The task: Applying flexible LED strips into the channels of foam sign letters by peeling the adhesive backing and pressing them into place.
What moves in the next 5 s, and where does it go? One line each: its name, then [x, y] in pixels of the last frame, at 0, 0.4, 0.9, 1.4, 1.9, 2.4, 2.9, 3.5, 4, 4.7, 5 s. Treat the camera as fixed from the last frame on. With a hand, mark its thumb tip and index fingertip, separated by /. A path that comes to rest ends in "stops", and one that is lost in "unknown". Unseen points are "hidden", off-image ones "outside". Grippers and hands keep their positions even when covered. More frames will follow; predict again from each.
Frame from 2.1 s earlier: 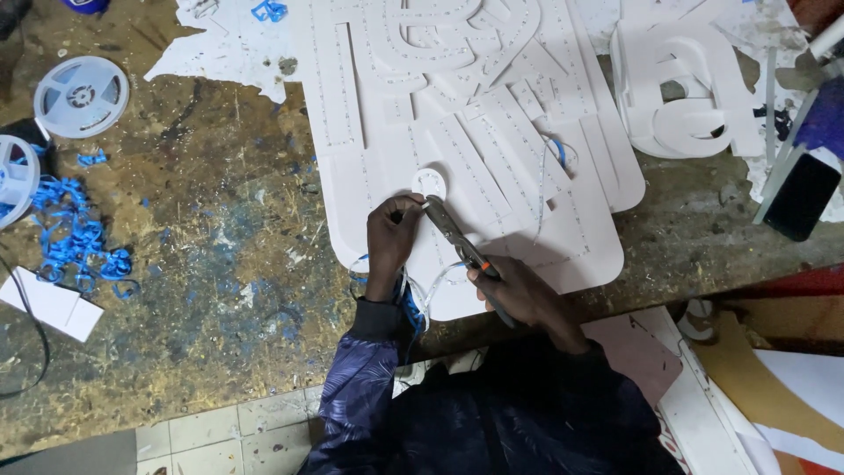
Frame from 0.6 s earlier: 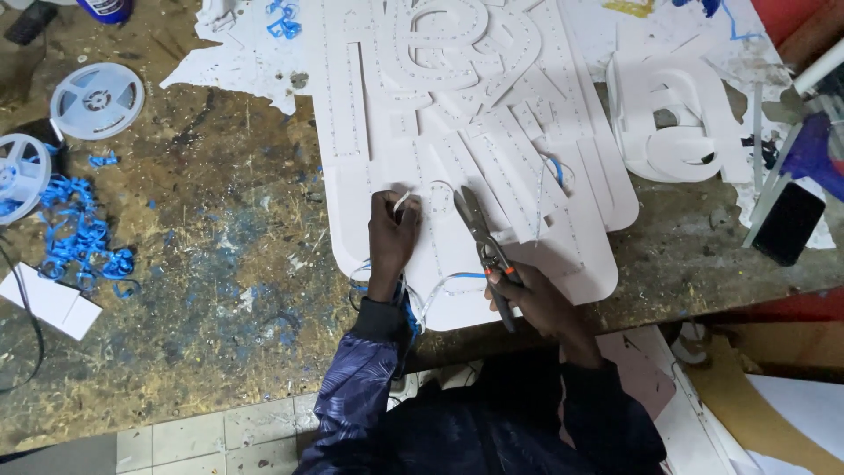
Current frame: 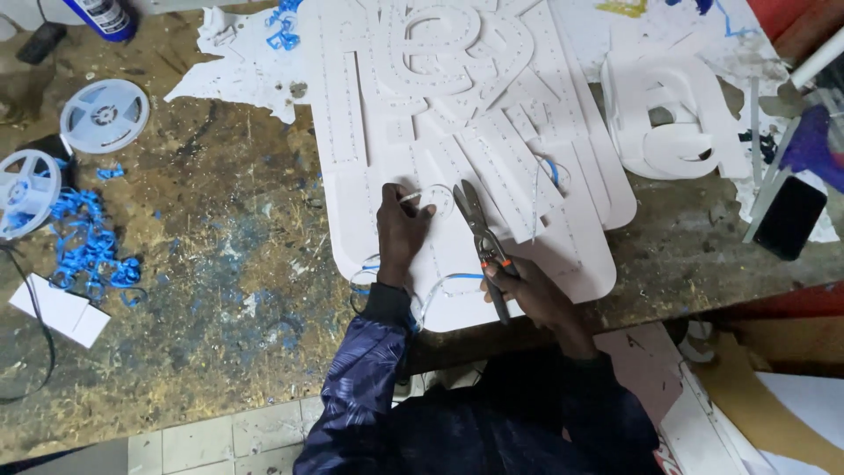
metal snips with black and orange handles: [485, 244] [495, 254] [491, 245] [485, 236] [481, 245] [492, 248] [471, 244] [510, 239] stops
small round white foam disc: [437, 201] [437, 201] [437, 201] [437, 201] [440, 213] [439, 215] [439, 224] [477, 238] [559, 213] [525, 193] [524, 167]
white LED strip with blue backing: [419, 303] [420, 304] [419, 306] [418, 306] [417, 306] [418, 307] [416, 286] [405, 277] [421, 278] [424, 278] [414, 289]
left hand: [430, 207]/[405, 195] [425, 190]/[408, 184] [439, 192]/[417, 178] [443, 195]/[421, 179] [443, 198]/[423, 176] [454, 229]/[414, 183] [450, 242]/[392, 199] [478, 263]/[436, 208] [499, 237]/[472, 191] [439, 217]/[417, 185] [411, 219]/[386, 189]
right hand: [481, 267]/[480, 274] [482, 266]/[480, 271] [479, 266]/[477, 274] [476, 263]/[476, 271] [475, 264]/[476, 271] [481, 262]/[478, 268] [473, 239]/[466, 246] [484, 229]/[476, 218] [568, 208]/[564, 210] [532, 189]/[533, 199] [526, 192]/[539, 171]

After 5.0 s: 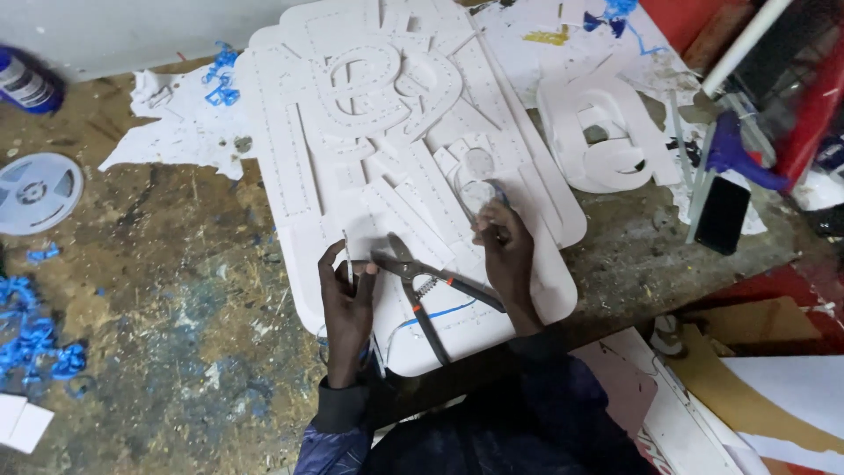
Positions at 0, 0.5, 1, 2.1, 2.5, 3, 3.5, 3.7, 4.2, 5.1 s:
metal snips with black and orange handles: [418, 277] [415, 279] [438, 242] [415, 169] stops
white foam letter n: [589, 92] [589, 92] [589, 92] [589, 92] [589, 92] [589, 92] [605, 95] [606, 92] [567, 84] [422, 139]
white LED strip with blue backing: [382, 338] [378, 340] [379, 341] [451, 276] [477, 257] [560, 265] [581, 221] [574, 225] [519, 247] [464, 293]
left hand: [371, 267]/[342, 240] [399, 303]/[373, 260] [384, 292]/[357, 257] [473, 279]/[474, 248] [445, 222]/[447, 213] [576, 232]/[587, 216] [571, 141]/[547, 151] [562, 127]/[559, 141] [507, 173]/[506, 185] [382, 266]/[390, 265]
right hand: [482, 224]/[491, 202] [436, 294]/[432, 269] [456, 265]/[452, 247] [496, 241]/[501, 240] [597, 239]/[608, 238] [611, 230]/[614, 228] [610, 195]/[612, 190] [598, 193]/[600, 192] [581, 215]/[580, 213] [474, 294]/[472, 291]

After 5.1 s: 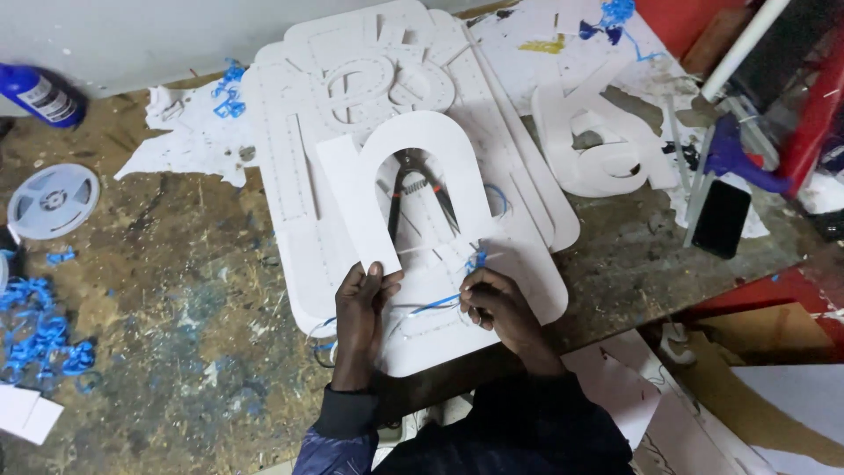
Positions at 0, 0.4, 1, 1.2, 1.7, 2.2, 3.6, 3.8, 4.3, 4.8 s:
white foam letter n: [411, 142] [378, 167] [404, 191] [397, 188] [309, 256] [306, 296] [358, 302] [358, 304] [363, 299] [363, 299]
white LED strip with blue backing: [455, 293] [425, 356] [443, 339] [435, 353] [437, 369] [420, 363] [416, 361] [418, 359] [416, 362] [410, 353]
left hand: [376, 266]/[384, 266] [358, 278]/[368, 280] [371, 296]/[379, 289] [375, 300]/[378, 291] [437, 310]/[450, 302] [395, 288]/[372, 262] [396, 304]/[393, 273] [413, 301]/[407, 274] [406, 301]/[409, 292] [358, 278]/[360, 275]
right hand: [464, 294]/[463, 291] [470, 280]/[474, 278] [504, 255]/[506, 254] [485, 264]/[488, 264] [456, 286]/[457, 286] [441, 294]/[443, 293] [430, 295]/[430, 269] [433, 292]/[433, 266] [412, 308]/[411, 272] [398, 306]/[387, 296]

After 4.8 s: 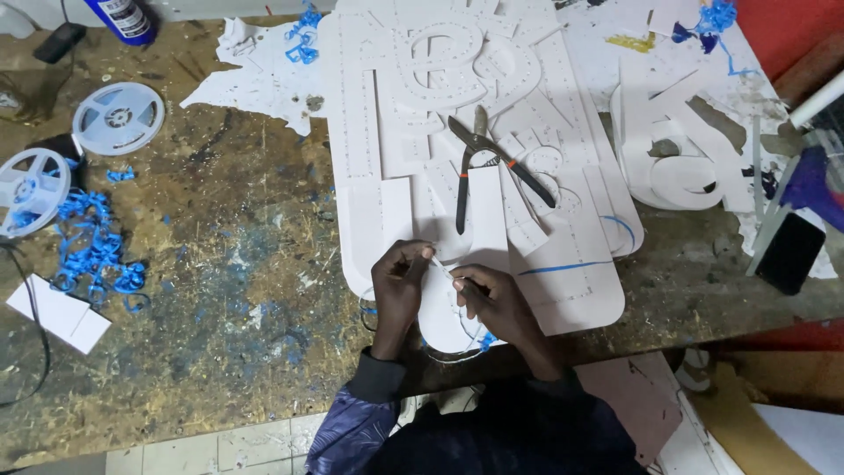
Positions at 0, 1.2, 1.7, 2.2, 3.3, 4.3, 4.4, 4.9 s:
white LED strip with blue backing: [468, 330] [418, 310] [418, 309] [419, 316] [430, 324] [447, 336] [478, 307] [499, 296]
left hand: [430, 246]/[432, 244] [388, 185]/[398, 184] [388, 185]/[399, 184] [395, 182]/[399, 180] [405, 204]/[406, 187] [408, 238]/[398, 207] [406, 238]/[395, 211] [401, 263]/[403, 248]
right hand: [460, 282]/[449, 270] [391, 256]/[390, 231] [390, 252]/[389, 225] [386, 271]/[391, 244] [402, 279]/[400, 253] [447, 314]/[434, 288] [492, 289]/[484, 273] [419, 286]/[412, 257]

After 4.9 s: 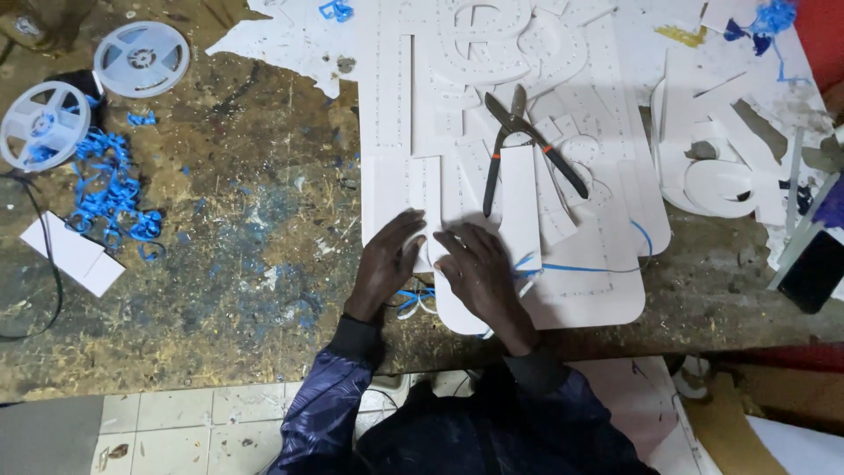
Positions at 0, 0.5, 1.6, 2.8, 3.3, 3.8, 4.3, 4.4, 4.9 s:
white LED strip with blue backing: [521, 284] [507, 303] [482, 326] stops
right hand: [440, 265]/[436, 235] [428, 278]/[435, 274] [441, 288]/[439, 277] [462, 266]/[470, 272] [458, 273]/[469, 272] stops

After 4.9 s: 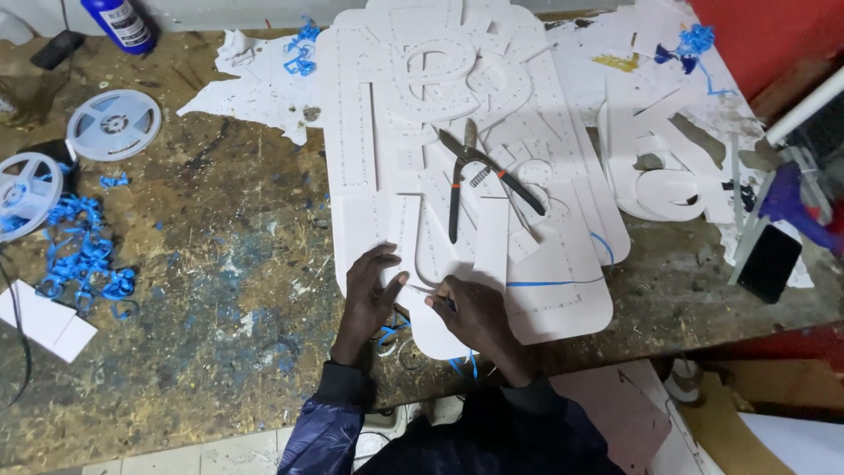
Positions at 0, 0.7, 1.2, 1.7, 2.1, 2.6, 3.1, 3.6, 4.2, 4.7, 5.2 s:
white foam letter n: [438, 293] [438, 293] [438, 293] [438, 293] [442, 296] [398, 189] [437, 196] [490, 151] [462, 193] [458, 222] [458, 222]
white LED strip with blue backing: [462, 351] [461, 348] [456, 359] [458, 317] [518, 271] [520, 285] [503, 306] [510, 307] [503, 310] [519, 260] [497, 200]
left hand: [409, 273]/[401, 263] [411, 272]/[403, 263] [408, 274]/[400, 262] [391, 281]/[392, 247] [394, 305]/[411, 273] [341, 197]/[359, 196] [355, 198]/[380, 199] [365, 235]/[339, 198] [418, 262]/[414, 252] [417, 185]/[427, 151] [432, 140]/[427, 97]
right hand: [432, 302]/[440, 299] [446, 294]/[436, 280] [423, 309]/[427, 287] [432, 237]/[426, 235] [568, 231]/[566, 224] [552, 257]/[544, 254] [502, 268]/[498, 258] [560, 234]/[561, 229] [516, 246]/[513, 238] [529, 198]/[518, 192] [491, 115]/[489, 103]

